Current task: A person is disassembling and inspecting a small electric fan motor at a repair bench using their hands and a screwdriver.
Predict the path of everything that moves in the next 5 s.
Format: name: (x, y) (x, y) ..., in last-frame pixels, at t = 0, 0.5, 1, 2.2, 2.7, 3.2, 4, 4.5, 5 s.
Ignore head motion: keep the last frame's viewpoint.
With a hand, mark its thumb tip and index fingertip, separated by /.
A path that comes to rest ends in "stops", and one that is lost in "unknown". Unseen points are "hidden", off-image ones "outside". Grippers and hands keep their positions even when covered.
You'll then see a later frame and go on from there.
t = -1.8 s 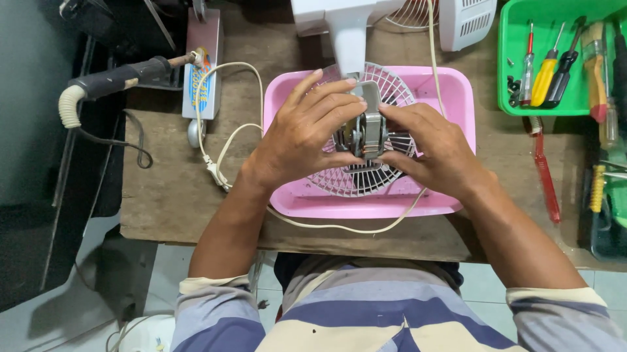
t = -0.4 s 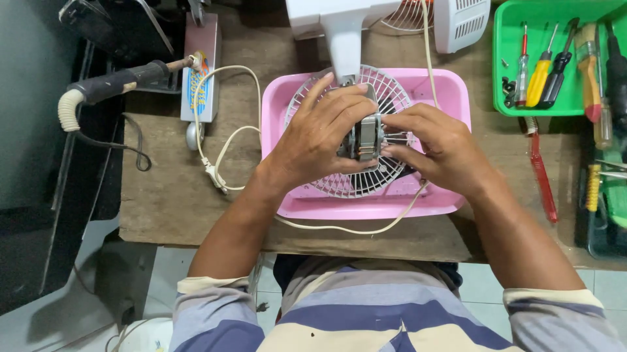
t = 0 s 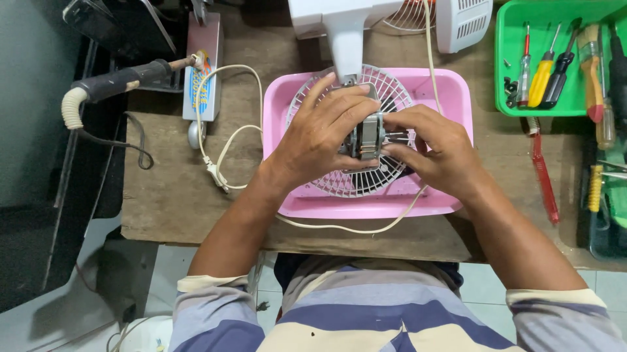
left hand: (386, 165)/(376, 106) (385, 165)/(375, 108) (371, 166)/(370, 104) (378, 162)/(371, 102) (376, 173)/(369, 101) (386, 159)/(374, 93) (383, 160)/(372, 92) (383, 161)/(373, 91) (382, 163)/(378, 90)
right hand: (385, 151)/(385, 118) (385, 164)/(384, 120) (382, 156)/(384, 108) (383, 157)/(380, 106) (382, 158)/(387, 100) (395, 145)/(396, 127) (400, 135)/(401, 135) (399, 137)/(401, 132) (403, 131)/(399, 139)

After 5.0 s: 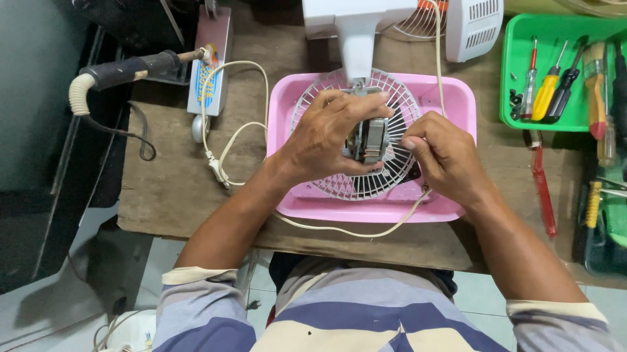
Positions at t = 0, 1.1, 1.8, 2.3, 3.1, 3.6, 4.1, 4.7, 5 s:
left hand: (386, 168)/(387, 95) (352, 179)/(317, 93) (356, 183)/(329, 97) (359, 186)/(371, 100) (391, 167)/(393, 112) (386, 168)/(389, 114) (386, 165)/(383, 116) stops
right hand: (409, 137)/(404, 145) (422, 118)/(414, 97) (414, 136)/(416, 100) (425, 121)/(422, 100) (410, 137)/(405, 135) (407, 138)/(404, 145) (404, 139)/(401, 133) (407, 134)/(400, 140) (406, 136)/(400, 140)

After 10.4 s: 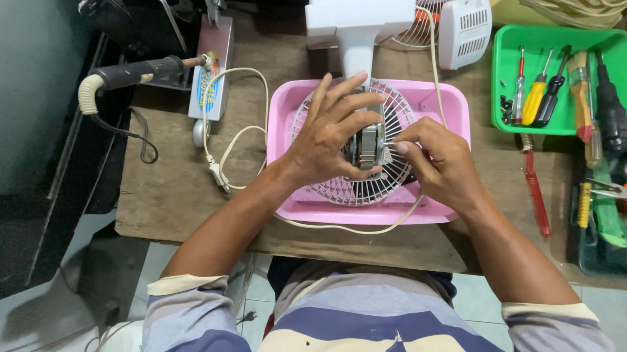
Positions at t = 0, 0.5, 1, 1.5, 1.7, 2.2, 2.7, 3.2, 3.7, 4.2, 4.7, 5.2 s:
left hand: (388, 170)/(382, 124) (388, 170)/(382, 123) (389, 170)/(383, 123) (389, 175)/(392, 107) (390, 187)/(393, 106) (350, 138)/(352, 96) (329, 113)/(332, 96) (363, 178)/(357, 103) (358, 174)/(358, 117) (364, 173)/(365, 117) (360, 178)/(362, 115) (361, 177)/(356, 119)
right hand: (400, 141)/(392, 142) (394, 146)/(395, 137) (400, 140)/(394, 146) (399, 142)/(394, 141) (403, 138)/(395, 135) (532, 77)/(527, 77) (524, 80)/(520, 79) (514, 79)/(512, 76) (398, 178)/(398, 118) (387, 166)/(391, 121) (454, 111)/(455, 86) (518, 81)/(512, 82)

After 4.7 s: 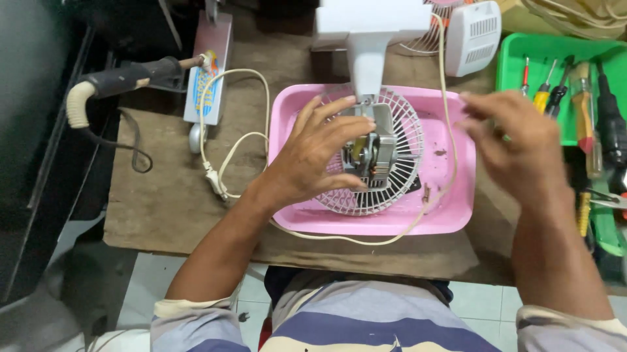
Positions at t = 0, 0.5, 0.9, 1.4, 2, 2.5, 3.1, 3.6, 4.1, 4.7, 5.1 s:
small screw: hidden hidden hidden (474, 112) (412, 140) (407, 139) (406, 139) (408, 140) (403, 137) (395, 138) (394, 140)
left hand: (366, 192)/(370, 127) (368, 191)/(364, 132) (368, 188)/(363, 136) (369, 178)/(366, 137) (364, 166)/(368, 142) (362, 165)/(369, 143) (363, 164)/(368, 143) (366, 167)/(365, 142) (374, 180)/(364, 142) stops
right hand: (460, 123)/(463, 98) (519, 91)/(512, 91) (520, 90)/(518, 95) (480, 117)/(481, 114) (420, 141)/(423, 140) (415, 140)/(417, 139) (418, 143)/(421, 137) (419, 141)/(423, 141) (417, 141)/(414, 138) (406, 144)/(403, 137) (401, 141)/(400, 137)

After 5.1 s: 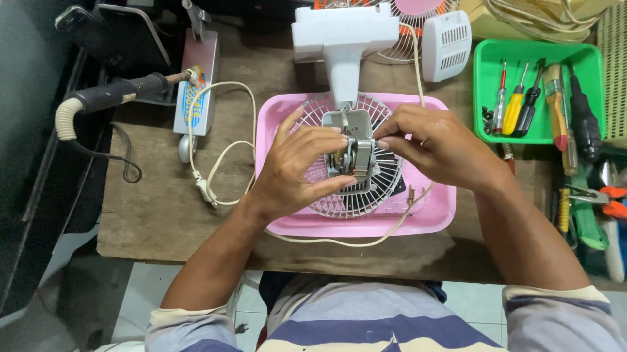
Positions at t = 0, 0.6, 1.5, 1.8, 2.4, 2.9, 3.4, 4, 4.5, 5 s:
black-handled screwdriver: (532, 99) (532, 99) (532, 99) (532, 99) (543, 94) (571, 90) (525, 116) (476, 146) (475, 146) (471, 150)
left hand: (356, 181)/(345, 147) (356, 182)/(346, 145) (358, 184)/(347, 143) (362, 194)/(356, 132) (357, 187)/(354, 136) (357, 190)/(341, 147) stops
right hand: (380, 144)/(379, 140) (381, 150)/(381, 144) (515, 82)/(519, 86) (542, 95)/(540, 104) (523, 96)/(552, 107) (560, 96)/(554, 120) (494, 131)/(488, 116) (457, 154)/(448, 144) (456, 153)/(447, 145) (454, 150)/(440, 146)

